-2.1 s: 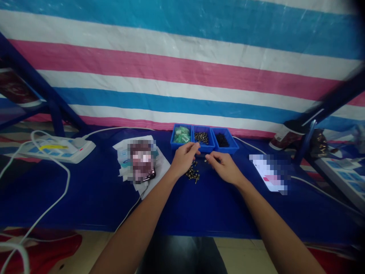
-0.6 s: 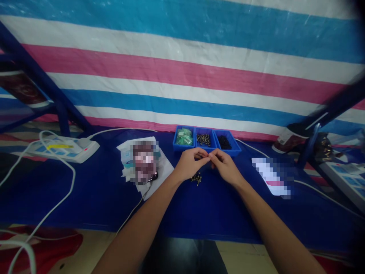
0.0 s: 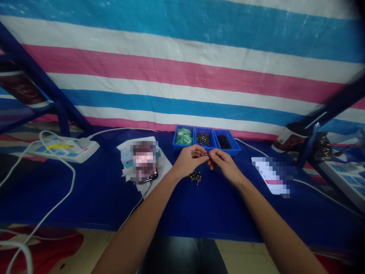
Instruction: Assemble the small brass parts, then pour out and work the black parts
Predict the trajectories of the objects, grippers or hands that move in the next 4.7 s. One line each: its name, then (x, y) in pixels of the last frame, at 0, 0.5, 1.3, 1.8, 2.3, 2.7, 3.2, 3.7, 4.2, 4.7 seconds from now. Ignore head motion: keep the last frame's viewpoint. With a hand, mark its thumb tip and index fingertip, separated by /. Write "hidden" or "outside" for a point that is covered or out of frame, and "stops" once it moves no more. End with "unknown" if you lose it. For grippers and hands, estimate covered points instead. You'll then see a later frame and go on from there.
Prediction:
small brass screw: hidden hidden (197, 167) (203, 159) (206, 155) (205, 155) (207, 154) hidden hidden hidden
left hand: (210, 159)/(208, 155) (202, 148)/(198, 138) (197, 148)/(197, 146) (200, 152)/(201, 150) (207, 157)/(208, 154) (206, 153)/(206, 150) (207, 153)/(204, 155) (199, 144)/(201, 158) (189, 140)/(192, 149) (189, 163)/(188, 162)
right hand: (210, 154)/(210, 159) (213, 152)/(214, 151) (198, 168)/(195, 164) (205, 158)/(205, 159) (207, 154)/(207, 159) (205, 158)/(204, 157) (207, 157)/(205, 155) (205, 158)/(205, 165) (205, 163)/(202, 160) (201, 167)/(197, 165)

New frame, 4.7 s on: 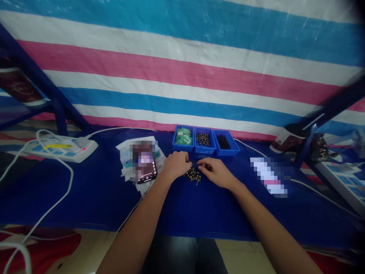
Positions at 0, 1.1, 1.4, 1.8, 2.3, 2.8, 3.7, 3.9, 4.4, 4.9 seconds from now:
small brass screw: (191, 167) (202, 155) (203, 155) (206, 154) hidden hidden hidden hidden hidden hidden
small brass screw: hidden hidden hidden hidden hidden (185, 167) (201, 155) stops
left hand: (188, 163)/(188, 162) (202, 154)/(202, 155) (204, 153)/(202, 154) (206, 151)/(203, 156) (193, 143)/(193, 150) (182, 168)/(186, 165) (200, 155)/(199, 157) (202, 155)/(199, 156) (205, 155)/(201, 157) (202, 150)/(202, 156)
right hand: (201, 167)/(196, 165) (205, 157)/(204, 158) (206, 157)/(204, 156) (207, 156)/(205, 154) (212, 151)/(223, 140) (209, 154)/(219, 139) (204, 159)/(202, 155) (205, 158)/(203, 157) (206, 158)/(204, 156) (207, 156)/(209, 163)

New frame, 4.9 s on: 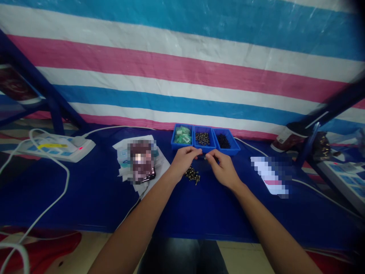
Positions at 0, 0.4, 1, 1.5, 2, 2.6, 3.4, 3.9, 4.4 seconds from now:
small brass screw: hidden hidden (193, 166) (192, 159) (195, 158) (203, 155) (205, 155) hidden hidden
left hand: (202, 149)/(201, 155) (197, 155)/(196, 156) (192, 165)/(195, 164) (188, 160)/(194, 159) (195, 162)/(196, 158) (202, 154)/(200, 154) (205, 150)/(201, 157) (195, 145)/(193, 153) (198, 149)/(195, 156)
right hand: (207, 156)/(208, 162) (213, 150)/(221, 140) (208, 155)/(207, 152) (206, 156)/(205, 154) (206, 158)/(203, 155) (204, 161)/(202, 156) (206, 157)/(205, 161) (206, 160)/(206, 156) (200, 172)/(200, 174)

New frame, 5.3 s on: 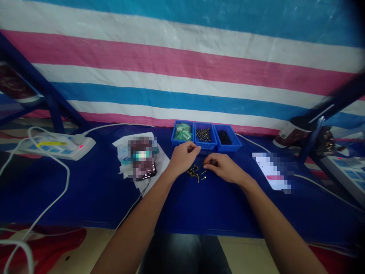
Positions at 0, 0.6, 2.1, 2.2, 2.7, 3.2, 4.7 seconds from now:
small brass screw: (204, 167) (208, 154) hidden hidden hidden hidden hidden
small brass screw: (204, 179) (204, 179) (204, 179) (204, 179) (203, 179) (208, 154) hidden
left hand: (200, 148)/(198, 152) (208, 153)/(210, 155) (193, 140)/(192, 144) (193, 140)/(193, 144) (195, 141)/(195, 146) (209, 151)/(208, 155) (196, 140)/(193, 146)
right hand: (205, 166)/(205, 166) (208, 157)/(209, 155) (207, 180)/(206, 174) (208, 185)/(206, 178) (206, 182)/(204, 180) (210, 155)/(216, 159) (212, 153)/(213, 143)

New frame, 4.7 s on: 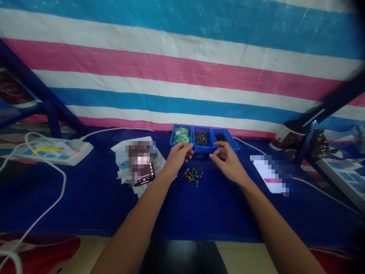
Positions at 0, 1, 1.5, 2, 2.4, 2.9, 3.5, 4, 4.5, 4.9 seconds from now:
small brass screw: (201, 174) (203, 165) (206, 156) (206, 155) hidden hidden hidden hidden hidden hidden
small brass screw: (197, 183) (197, 183) (197, 183) (197, 183) (197, 183) (196, 183) (197, 178) (200, 171) (205, 157) (206, 159)
left hand: (194, 144)/(192, 151) (196, 148)/(195, 152) (207, 158)/(207, 156) (206, 156)/(206, 159) (196, 144)/(198, 152) (195, 146)/(194, 152) (197, 148)/(196, 153) (197, 149)/(196, 153) (201, 155)/(202, 153) (207, 161)/(208, 158)
right hand: (210, 157)/(212, 147) (207, 165)/(203, 167) (208, 156)/(207, 155) (208, 157)/(205, 154) (209, 156)/(209, 156) (198, 180)/(197, 176) (201, 178)/(196, 175) (205, 173)/(198, 172) (207, 159)/(205, 158) (206, 158)/(210, 162)

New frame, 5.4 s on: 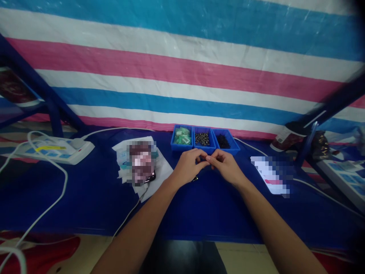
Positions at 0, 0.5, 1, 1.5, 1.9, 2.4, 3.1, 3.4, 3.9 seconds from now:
left hand: (209, 163)/(208, 161) (207, 162)/(205, 163) (208, 157)/(204, 159) (206, 153)/(205, 161) (207, 154)/(207, 162) (188, 137)/(192, 149) (196, 147)/(197, 152) stops
right hand: (207, 158)/(211, 163) (205, 160)/(208, 164) (209, 156)/(205, 153) (209, 157)/(207, 156) (209, 158)/(205, 156) (213, 155)/(218, 142) (224, 134)/(222, 134) (221, 135)/(220, 136) (219, 134)/(219, 137)

